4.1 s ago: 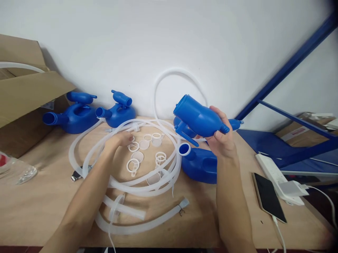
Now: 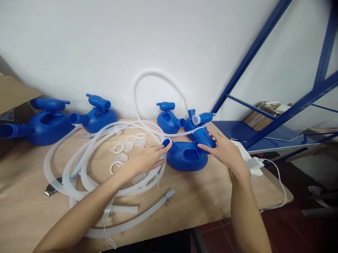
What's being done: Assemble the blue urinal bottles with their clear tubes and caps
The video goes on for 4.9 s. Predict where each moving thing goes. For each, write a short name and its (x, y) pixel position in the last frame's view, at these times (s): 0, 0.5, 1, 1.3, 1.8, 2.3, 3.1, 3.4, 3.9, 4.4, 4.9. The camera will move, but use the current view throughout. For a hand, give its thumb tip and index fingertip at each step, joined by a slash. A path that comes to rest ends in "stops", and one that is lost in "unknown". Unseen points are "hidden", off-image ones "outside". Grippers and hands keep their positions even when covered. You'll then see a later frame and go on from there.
clear tube with bottle cap: (131, 191) (131, 191) (130, 191) (129, 192) (128, 192) (128, 191) (132, 194) (134, 195) (136, 193) (137, 196) (134, 196)
left hand: (164, 160)/(172, 144) (149, 176)/(161, 172) (151, 171)/(160, 164) (154, 175)/(163, 157) (140, 148)/(146, 143) unknown
right hand: (199, 142)/(206, 129) (192, 154)/(191, 145) (156, 180)/(158, 164) (155, 167)/(162, 157) (153, 175)/(153, 164) (160, 178)/(157, 170) (177, 156)/(179, 143) stops

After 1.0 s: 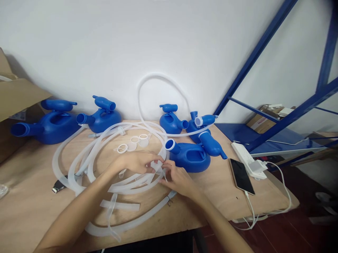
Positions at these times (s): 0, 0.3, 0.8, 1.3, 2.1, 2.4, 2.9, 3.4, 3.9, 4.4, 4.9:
clear tube with bottle cap: (133, 190) (132, 191) (131, 191) (131, 190) (135, 193) (138, 194) (141, 191) (141, 195) (139, 194) (137, 200) (139, 194)
left hand: (154, 171)/(163, 165) (157, 174)/(166, 157) (144, 148)/(149, 143) unknown
right hand: (159, 180)/(161, 164) (158, 167)/(165, 157) (156, 174)/(155, 164) (163, 178)/(160, 170) (179, 157)/(182, 144) (177, 158)/(180, 143) (176, 159)/(178, 146) (177, 159)/(178, 147) (177, 157)/(179, 145) (178, 157)/(180, 145) (178, 156)/(187, 139)

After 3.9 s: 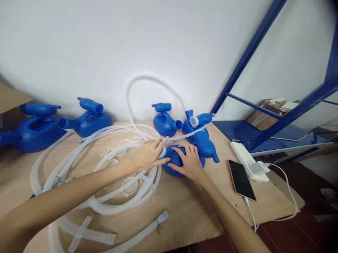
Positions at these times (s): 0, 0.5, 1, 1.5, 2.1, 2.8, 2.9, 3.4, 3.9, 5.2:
clear tube with bottle cap: (121, 209) (121, 216) (122, 210) (124, 208) (124, 209) (125, 209) (125, 209) (121, 213) (118, 216) outside
clear tube with gray connector: (127, 245) (127, 245) (127, 245) (127, 245) (127, 245) (127, 245) (127, 245) (127, 245) (127, 245) outside
left hand: (169, 159)/(167, 139) (166, 157)/(158, 147) (166, 161)/(169, 142) (170, 154)/(171, 149) (169, 152)/(170, 150) (169, 151)/(169, 154) (169, 151)/(169, 154) (170, 151)/(171, 151) (160, 159)/(161, 143) outside/(163, 248)
right hand: (168, 162)/(171, 148) (169, 161)/(171, 149) (169, 161)/(179, 141) (169, 162)/(173, 148) (169, 164)/(172, 151) (170, 165)/(172, 153) (171, 165)/(172, 153) (170, 163)/(171, 152) (168, 165)/(171, 148) (202, 145)/(208, 135)

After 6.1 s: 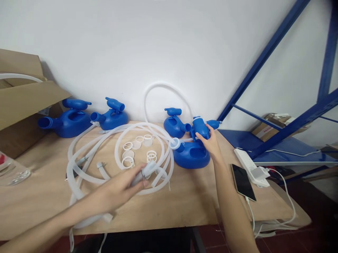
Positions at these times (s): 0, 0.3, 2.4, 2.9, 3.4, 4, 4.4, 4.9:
blue urinal funnel with handle: (201, 129) (186, 128) hidden (168, 127) (165, 115) (159, 113) (167, 119) (176, 118)
white rim ring: (197, 118) (183, 117) hidden (164, 114) (158, 99) (155, 97) (169, 118) (195, 114)
clear tube with bottle cap: (151, 190) (151, 190) (134, 185) (131, 182) (132, 175) (136, 166) (136, 168) (141, 174)
clear tube with gray connector: (78, 193) (85, 188) (104, 206) stops
left hand: (148, 181)/(149, 167) (148, 164)/(148, 149) (158, 76)/(156, 79) (102, 138)/(94, 135) (111, 121)/(114, 115) (139, 110)/(142, 113) (150, 120)/(148, 124) (154, 126)/(154, 126)
right hand: (196, 132)/(205, 123) (184, 132)/(191, 120) unknown

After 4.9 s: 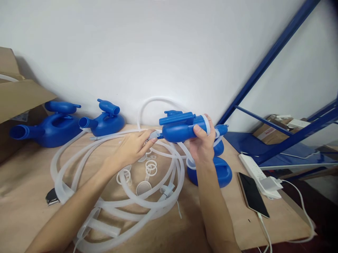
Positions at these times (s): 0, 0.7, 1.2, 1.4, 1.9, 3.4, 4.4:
blue urinal funnel with handle: (182, 130) (184, 134) (180, 136) (176, 139) hidden (180, 139) (177, 135)
white rim ring: (206, 124) (209, 128) (205, 133) (203, 139) hidden (208, 147) (202, 141)
clear tube with bottle cap: (140, 202) (138, 208) (137, 209) (134, 209) (132, 212) (136, 211) (135, 203)
left hand: (155, 138)/(155, 136) (151, 144)/(148, 140) (146, 141)/(142, 143) (145, 138)/(142, 142) (150, 139)/(144, 152) (152, 133)/(142, 147) (148, 130)/(145, 144)
right hand: (195, 124)/(202, 116) (197, 132)/(200, 120) (192, 133)/(192, 124) (192, 144)/(193, 130) unknown

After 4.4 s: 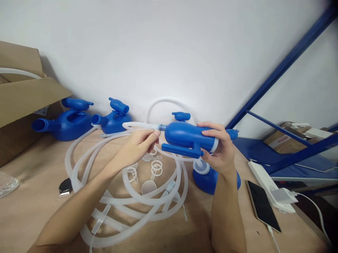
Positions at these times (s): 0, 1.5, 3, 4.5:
blue urinal funnel with handle: (189, 137) (145, 124) (175, 153) (158, 127)
white rim ring: (215, 145) (166, 122) (194, 153) (173, 117)
clear tube with bottle cap: (144, 201) (145, 200) (142, 202) (143, 208)
translucent lid with tether ring: hidden (174, 159) (197, 153) (178, 118)
left hand: (159, 130)/(155, 144) (141, 132)/(140, 114) (159, 152)/(176, 143) (155, 136)/(155, 111)
right hand: (196, 148)/(201, 133) (188, 141)/(184, 146) (192, 125)/(179, 119) (178, 143)/(176, 139)

